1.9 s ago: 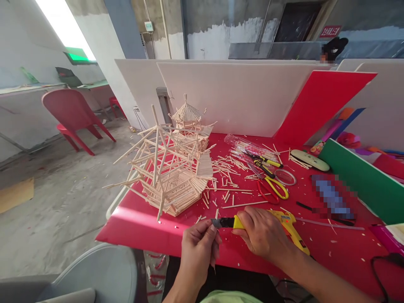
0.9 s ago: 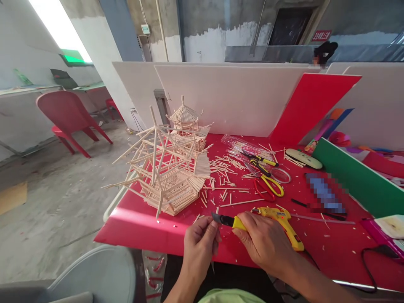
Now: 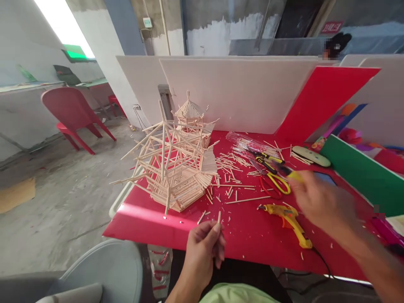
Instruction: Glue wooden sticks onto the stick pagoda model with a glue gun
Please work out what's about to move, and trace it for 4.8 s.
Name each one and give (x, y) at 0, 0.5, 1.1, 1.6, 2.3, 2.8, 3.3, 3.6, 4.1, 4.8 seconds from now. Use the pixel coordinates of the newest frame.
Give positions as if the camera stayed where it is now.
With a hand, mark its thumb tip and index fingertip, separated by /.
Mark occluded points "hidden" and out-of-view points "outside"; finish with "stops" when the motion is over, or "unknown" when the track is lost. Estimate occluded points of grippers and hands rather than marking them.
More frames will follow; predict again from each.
yellow and black utility knife: (294, 176) (240, 207) (239, 213) (242, 219) (241, 209) (236, 230) (238, 228) (238, 227) (238, 227) (235, 228)
short wooden stick: (218, 221) (222, 220) (221, 220) (210, 214) (225, 220) (220, 217) (224, 215) stops
left hand: (219, 227)/(220, 236) (230, 223)/(232, 228) (222, 219)/(222, 220) (209, 214)/(208, 216) (227, 219)/(226, 233) (219, 217)/(221, 228) (219, 213)/(221, 224) (218, 215)/(220, 223) stops
right hand: (288, 185)/(293, 185) (224, 214)/(229, 213) (222, 219)/(229, 218) (233, 221)/(230, 220) (233, 210)/(232, 206) (240, 236)/(234, 225) (243, 229)/(234, 224) (242, 230)/(235, 231) (241, 233)/(237, 230) (240, 234)/(238, 235)

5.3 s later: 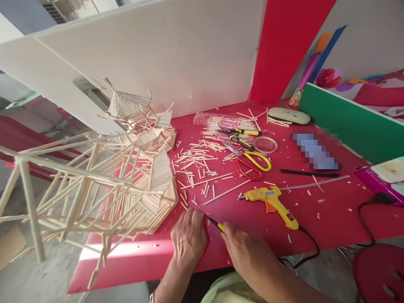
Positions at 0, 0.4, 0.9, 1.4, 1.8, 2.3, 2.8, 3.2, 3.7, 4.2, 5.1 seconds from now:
yellow and black utility knife: (221, 227) (220, 227) (220, 226) (220, 229) (232, 226) (218, 207) (220, 228) (273, 172) (209, 239) (214, 242) (210, 230)
short wooden stick: hidden hidden hidden (203, 217) (204, 222) (204, 229) (196, 225) (188, 233) (183, 236) (187, 239) (180, 231)
left hand: (197, 219)/(202, 226) (197, 219)/(202, 225) (197, 219)/(202, 225) (199, 218)/(201, 232) (202, 225)/(208, 231) (203, 230)/(213, 241) (197, 230)/(204, 243) (187, 249)/(198, 267) (182, 248)/(191, 265) (180, 250)/(188, 269) (182, 235)/(187, 229)
right hand: (224, 233)/(225, 235) (230, 233)/(226, 234) (235, 235)/(226, 233) (232, 237)/(222, 230) (220, 226)/(221, 224) (205, 213)/(216, 219) (217, 241)/(217, 223) (261, 189)/(265, 179) (207, 250)/(210, 233) (213, 253)/(213, 239) (195, 237)/(198, 231)

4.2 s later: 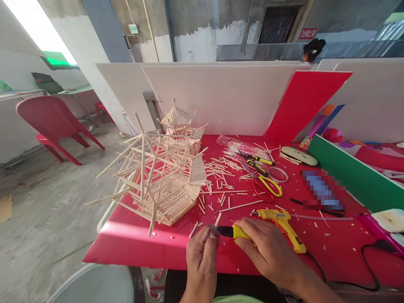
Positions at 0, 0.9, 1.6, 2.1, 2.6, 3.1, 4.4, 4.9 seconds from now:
yellow and black utility knife: (238, 232) (235, 221) (237, 227) (238, 222) (244, 221) (243, 222) (238, 225) (244, 221)
short wooden stick: (216, 224) (209, 218) (214, 219) (218, 214) (223, 215) (221, 216) (215, 214) (221, 215)
left hand: (211, 229)/(214, 249) (213, 219)/(213, 219) (216, 225)/(216, 242) (215, 222)/(219, 239) (222, 222)/(224, 242) (219, 221)/(223, 238) (215, 219)/(217, 235) (219, 223)/(223, 238)
right hand: (238, 238)/(236, 232) (224, 222)/(223, 222) (236, 231)/(237, 231) (238, 227)/(239, 224) (242, 225)/(243, 219) (240, 229)/(241, 220) (234, 231)/(240, 233) (240, 227)/(244, 217)

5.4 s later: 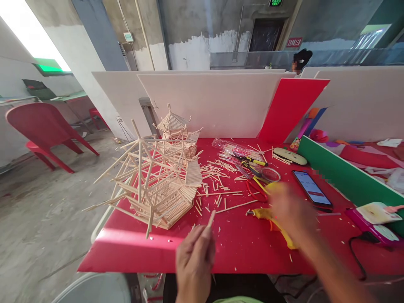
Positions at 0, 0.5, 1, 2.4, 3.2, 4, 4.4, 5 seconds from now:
yellow and black utility knife: (273, 187) (238, 227) hidden (265, 196) (232, 225) (265, 191) (232, 230) (235, 227)
short wooden stick: (210, 222) (216, 218) (210, 239) (202, 230) (206, 230) (205, 241) (210, 228) (204, 227)
left hand: (209, 227)/(212, 241) (216, 224)/(219, 241) (211, 237)/(214, 257) (205, 235)/(209, 252) (206, 233)/(212, 254) (205, 244)/(212, 265) (209, 235)/(213, 257) (208, 235)/(214, 249)
right hand: (283, 201)/(275, 194) (236, 233)/(238, 234) unknown

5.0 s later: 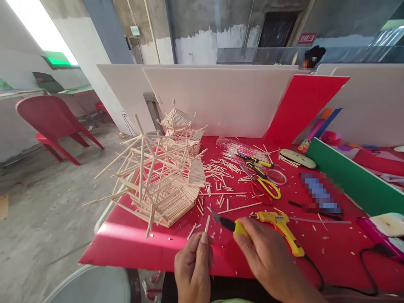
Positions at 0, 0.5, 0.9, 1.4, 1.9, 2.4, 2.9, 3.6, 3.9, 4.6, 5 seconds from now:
yellow and black utility knife: (239, 228) (259, 202) (254, 197) (239, 208) (236, 215) (241, 207) (241, 225) (239, 234) (251, 220) (238, 225) (238, 227)
short wooden stick: (206, 227) (210, 230) (202, 241) (221, 231) (209, 218) (226, 221) (219, 217) (219, 223) (225, 226) (214, 218) (217, 220)
left hand: (211, 235)/(217, 249) (205, 242)/(213, 260) (201, 245)/(209, 266) (221, 237)/(222, 248) (216, 221)/(215, 220) (227, 223)/(229, 231) (218, 223)/(220, 236) (219, 229)/(220, 245) (225, 232)/(223, 249) (216, 222)/(220, 239) (217, 227)/(224, 246)
right hand: (241, 228)/(241, 229) (255, 206)/(257, 209) (251, 205)/(254, 208) (222, 218)/(227, 214) (220, 215)/(228, 218) (226, 209)/(231, 209) (239, 230)/(239, 223) (237, 237)/(236, 232) (235, 222)/(235, 221) (235, 230)/(232, 218) (238, 231)/(235, 224)

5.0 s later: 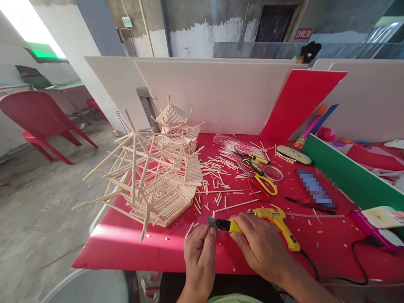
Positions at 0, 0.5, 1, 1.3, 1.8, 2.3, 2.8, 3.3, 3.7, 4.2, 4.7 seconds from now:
yellow and black utility knife: (234, 226) (262, 188) (229, 229) (230, 225) (232, 231) (230, 229) (235, 230) (232, 227) (257, 188) (229, 233) (233, 228)
short wooden stick: (213, 220) (218, 243) (208, 223) (209, 221) (210, 223) (207, 222) (208, 224) (208, 224) (207, 239) (207, 223) (210, 223)
left hand: (213, 227)/(220, 246) (212, 239)/(217, 262) (207, 231)/(213, 249) (206, 230)/(213, 248) (205, 230)/(209, 251) (206, 233)/(212, 253) (209, 226)/(213, 245) (207, 232)/(213, 250) (204, 240)/(208, 263) (207, 235)/(210, 251) (209, 234)/(214, 249)
right hand: (234, 230)/(231, 223) (253, 198)/(254, 197) (228, 234)/(227, 228) (228, 233)/(230, 224) (231, 241)/(229, 233) (227, 235)/(228, 227) (237, 231)/(239, 230) (235, 227)/(235, 225) (251, 199)/(253, 199) (229, 240)/(229, 234) (229, 236)/(231, 225)

